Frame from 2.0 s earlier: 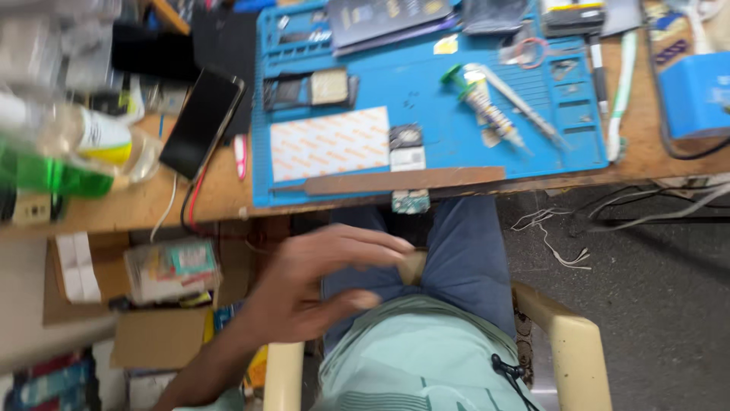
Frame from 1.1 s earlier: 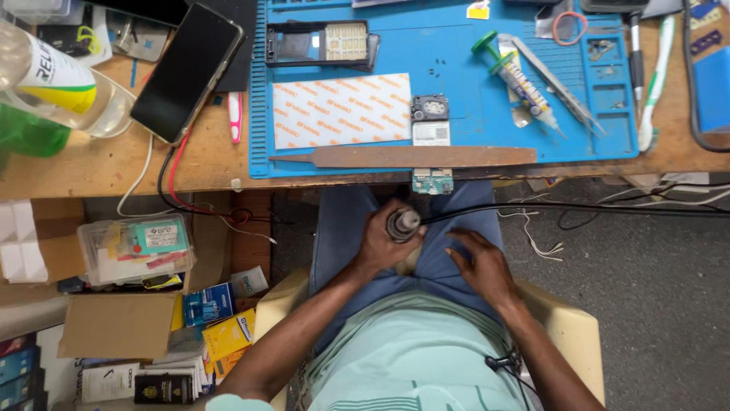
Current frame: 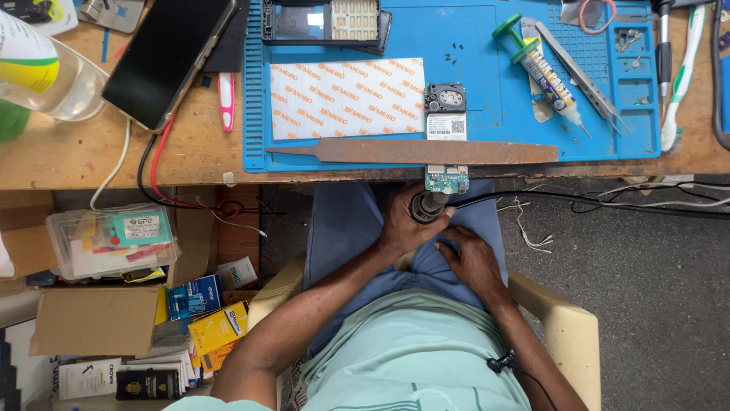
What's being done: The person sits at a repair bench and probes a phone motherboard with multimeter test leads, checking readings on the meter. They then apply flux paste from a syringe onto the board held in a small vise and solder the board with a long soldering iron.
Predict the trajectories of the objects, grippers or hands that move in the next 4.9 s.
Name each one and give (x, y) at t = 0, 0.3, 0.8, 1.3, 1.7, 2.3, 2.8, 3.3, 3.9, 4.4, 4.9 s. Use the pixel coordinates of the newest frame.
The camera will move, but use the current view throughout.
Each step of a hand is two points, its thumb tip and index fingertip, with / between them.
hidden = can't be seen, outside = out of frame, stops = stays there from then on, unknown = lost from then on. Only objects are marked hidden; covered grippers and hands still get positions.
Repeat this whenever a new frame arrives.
long metal tweezers: (581, 75) (581, 75) (581, 75) (581, 75) (581, 75) (581, 75) (607, 65) (588, 103) (569, 170) stops
left hand: (452, 214)/(446, 198) (449, 214)/(442, 198) (445, 213)/(438, 199) (446, 214)/(439, 195) (443, 208)/(435, 195) (445, 206)/(435, 193) (446, 206)/(438, 193) (439, 205)/(434, 189) (443, 209)/(435, 193) stops
right hand: (438, 247)/(442, 235) (438, 247)/(441, 235) (438, 247)/(438, 232) (461, 237)/(461, 230) (707, 62)/(716, 38) (597, 86)/(595, 68) (617, 83)/(617, 37) (530, 145)/(565, 99) (517, 172)/(533, 163) (524, 177)/(535, 168) (524, 177)/(536, 167)

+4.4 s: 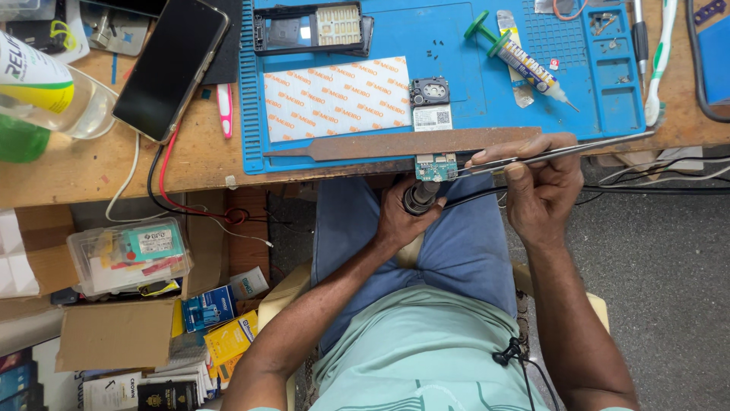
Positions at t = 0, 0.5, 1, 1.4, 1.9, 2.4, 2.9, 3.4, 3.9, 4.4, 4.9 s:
long metal tweezers: (550, 154) (547, 154) (544, 157) (549, 155) (550, 156) (568, 154) stops
right hand: (514, 162)/(524, 154) (513, 163)/(525, 153) (511, 163)/(525, 152) (507, 165)/(522, 153) (505, 168)/(521, 154) (492, 172)/(505, 155) (492, 171)/(505, 154) (490, 166)/(505, 150) stops

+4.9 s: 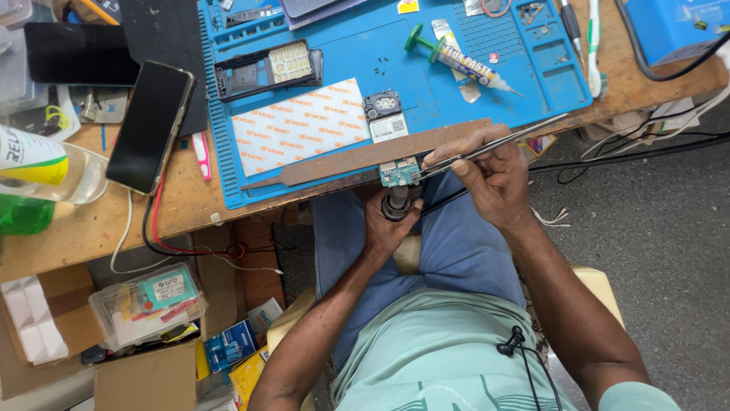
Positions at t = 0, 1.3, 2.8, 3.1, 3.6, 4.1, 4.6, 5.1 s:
hot air gun handpiece: (396, 204) (401, 204) (296, 239) (346, 237) (397, 207) (403, 204) stops
long metal tweezers: (490, 146) (497, 146) hidden hidden (576, 166) (516, 167) (510, 160) (514, 157)
left hand: (420, 204)/(414, 193) (425, 206)/(416, 195) (330, 230)/(319, 225) (376, 233)/(366, 229) (422, 212)/(412, 198) (427, 207)/(416, 193) stops

